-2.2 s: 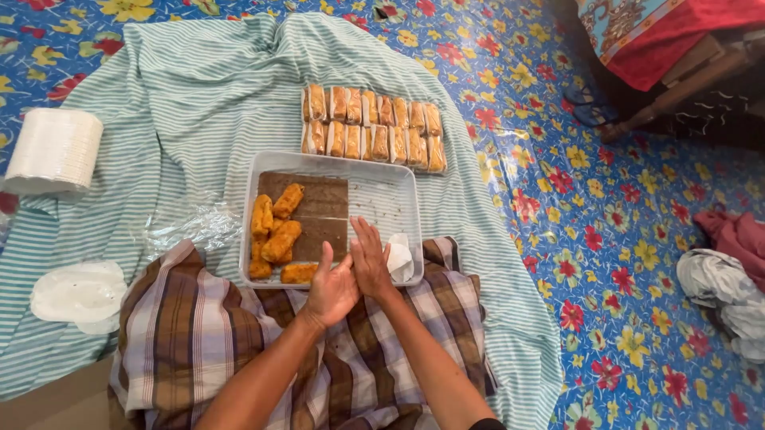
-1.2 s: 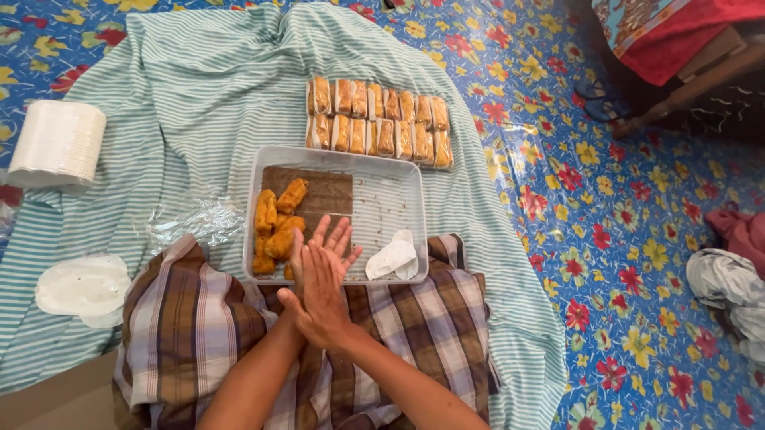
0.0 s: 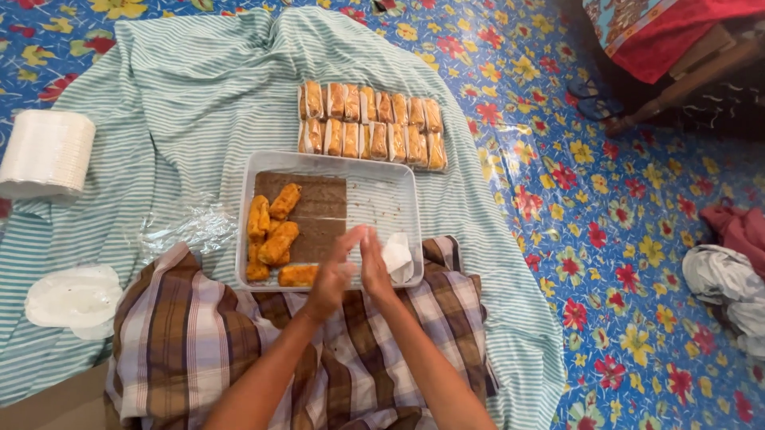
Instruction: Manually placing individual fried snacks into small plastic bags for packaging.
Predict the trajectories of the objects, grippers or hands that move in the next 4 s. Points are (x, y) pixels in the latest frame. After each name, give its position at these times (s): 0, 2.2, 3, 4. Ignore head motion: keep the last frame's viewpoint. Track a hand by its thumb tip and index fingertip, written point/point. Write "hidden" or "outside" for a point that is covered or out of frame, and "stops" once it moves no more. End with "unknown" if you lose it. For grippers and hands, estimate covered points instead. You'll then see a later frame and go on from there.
left hand: (355, 263)/(366, 231) (352, 239)/(312, 227) (286, 227)/(332, 214) (264, 229)/(321, 207)
right hand: (363, 233)/(370, 226) (356, 239)/(315, 225) (369, 231)/(329, 213) (372, 253)/(337, 246)

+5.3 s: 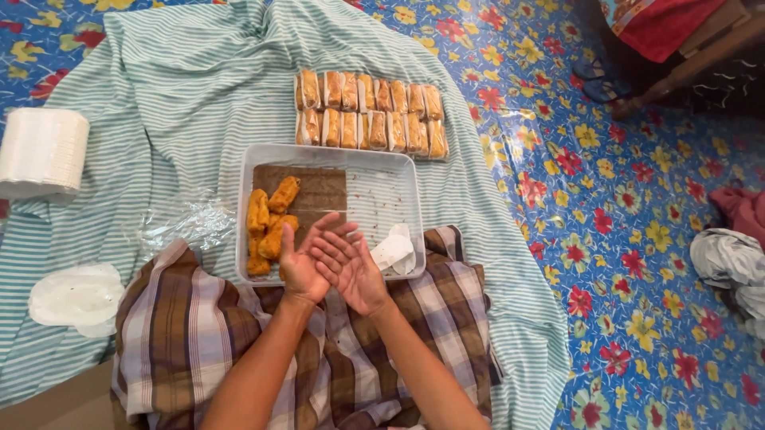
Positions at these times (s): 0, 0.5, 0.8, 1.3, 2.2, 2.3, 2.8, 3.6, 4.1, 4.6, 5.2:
left hand: (280, 219)/(336, 207) (304, 225)/(359, 220) (302, 226)/(353, 233) (301, 225)/(356, 225) (308, 224)/(363, 228) (307, 224)/(363, 231) (297, 221)/(335, 226) (273, 215)/(325, 206) (338, 230)/(336, 236) (335, 236)/(334, 246) (340, 242)/(337, 245)
right hand: (365, 238)/(326, 233) (391, 232)/(333, 226) (415, 221)/(354, 214) (364, 235)/(324, 225) (387, 226)/(331, 224) (395, 223)/(333, 222) (414, 225)/(358, 216) (371, 255)/(342, 246) (455, 258)/(422, 245) stops

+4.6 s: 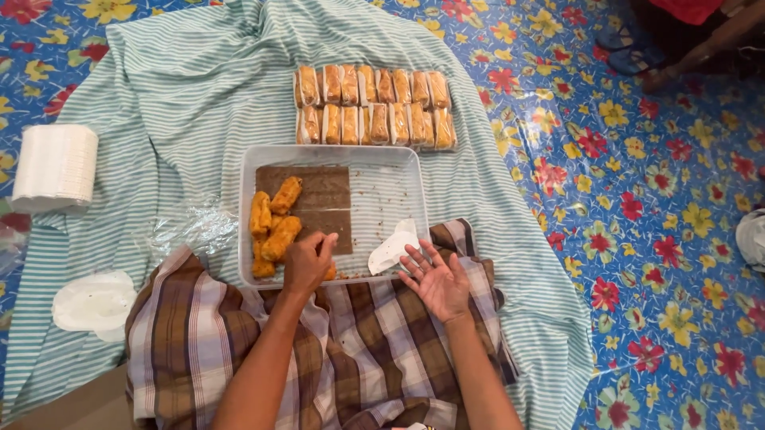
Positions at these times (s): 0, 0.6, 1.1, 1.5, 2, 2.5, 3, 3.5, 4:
left hand: (334, 238)/(334, 248) (340, 243)/(337, 247) (340, 246)/(338, 256) (344, 248)/(342, 246) (339, 235)/(351, 226) (296, 228)/(340, 219) (265, 230)/(330, 215) (271, 237)/(330, 216) (303, 234)/(362, 221)
right hand: (457, 254)/(422, 240) (456, 254)/(422, 241) (456, 255)/(423, 241) (455, 256)/(423, 242) (434, 246)/(399, 233) (350, 225)/(309, 218) (351, 242)/(313, 233) (356, 247)/(315, 244) (363, 229)/(353, 219)

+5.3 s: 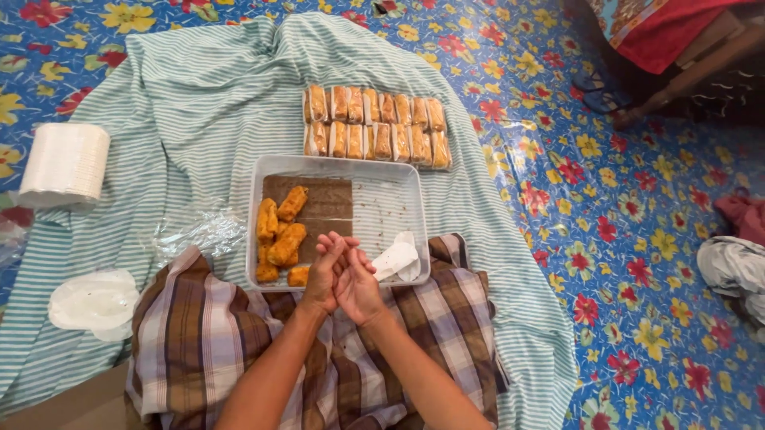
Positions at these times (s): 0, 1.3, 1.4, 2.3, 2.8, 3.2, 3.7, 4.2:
left hand: (322, 237)/(352, 235) (341, 234)/(334, 220) (302, 233)/(356, 227) (280, 228)/(341, 220) (278, 217)/(327, 215) (292, 215)/(280, 203) (328, 231)/(322, 224) (392, 275)/(384, 267)
right hand: (354, 248)/(332, 234) (364, 229)/(321, 215) (360, 231)/(319, 219) (357, 254)/(325, 240) (363, 276)/(339, 261) (434, 286)/(400, 274) (433, 284)/(401, 282) (432, 286)/(403, 290)

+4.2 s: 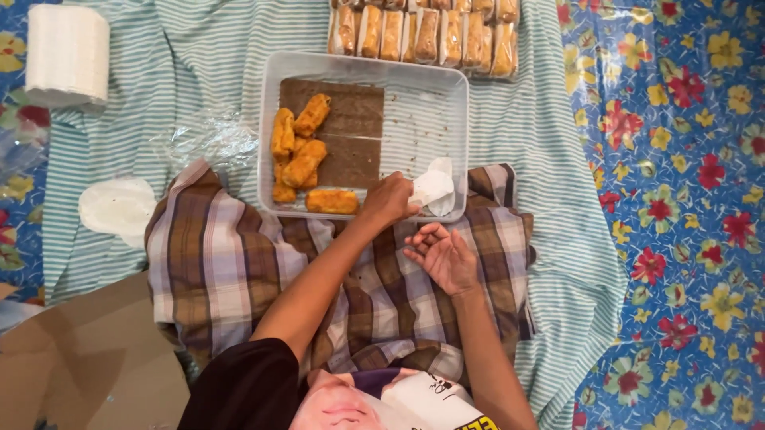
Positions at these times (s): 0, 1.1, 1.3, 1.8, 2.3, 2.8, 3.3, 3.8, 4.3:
white oval paper liner: (430, 188) (394, 170) (387, 171) (387, 171) (387, 171) (387, 171) (388, 173) (395, 171) (397, 176)
golden fried snack: (312, 113) (312, 113) (312, 113) (312, 113) (316, 110) (316, 112) (326, 112) (390, 167) (388, 178)
left hand: (418, 209)/(410, 198) (379, 178)/(375, 175) (343, 153)/(340, 144) (327, 176)/(324, 172) (324, 126)/(307, 114) (323, 124)/(304, 116) (333, 128)/(318, 124) (395, 183)/(383, 172) (391, 191)/(380, 179)
right hand: (458, 229)/(424, 230) (456, 228)/(422, 222) (455, 228)/(422, 222) (420, 217)/(422, 202) (394, 192)/(396, 172) (388, 194)/(392, 175) (389, 192)/(392, 181) (394, 196)/(396, 190) (394, 196)/(393, 197)

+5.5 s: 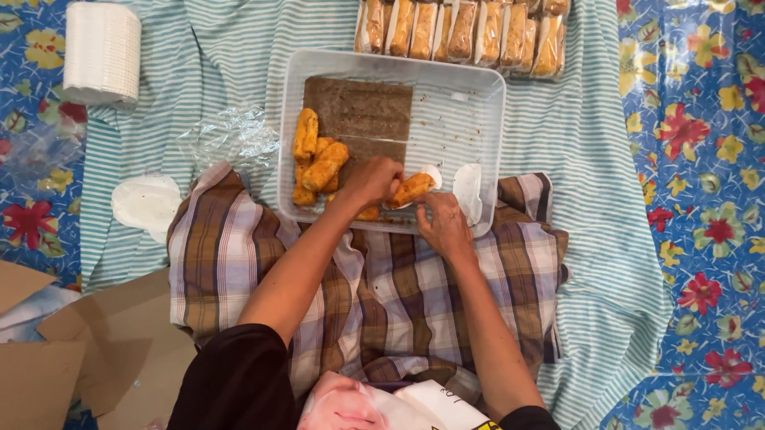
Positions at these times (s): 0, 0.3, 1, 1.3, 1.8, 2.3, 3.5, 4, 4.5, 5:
white oval paper liner: (418, 185) (420, 180) (392, 191) stops
golden fried snack: (410, 189) (414, 183) (395, 193) stops
bunch of clear plastic bags: (229, 139) (229, 139) (229, 139) (229, 139) (229, 139) (248, 138) (196, 112) (184, 113) (187, 121) (148, 125)
left hand: (398, 184)/(399, 185) (410, 194)/(403, 183) (403, 177)/(399, 169) (305, 152)/(309, 150) (223, 157)/(208, 140) (231, 154)/(228, 151) (218, 165)/(213, 167) (209, 164)/(185, 146) (225, 166)/(204, 152) (192, 157)/(176, 151)
right hand: (421, 207)/(417, 205) (422, 208)/(416, 197) (426, 205)/(419, 195) (424, 201)/(422, 197) (425, 200)/(425, 197) (425, 199)/(425, 198) (244, 160)/(245, 148) (260, 149)/(260, 153) (252, 167)/(280, 134) (307, 148)/(305, 145)

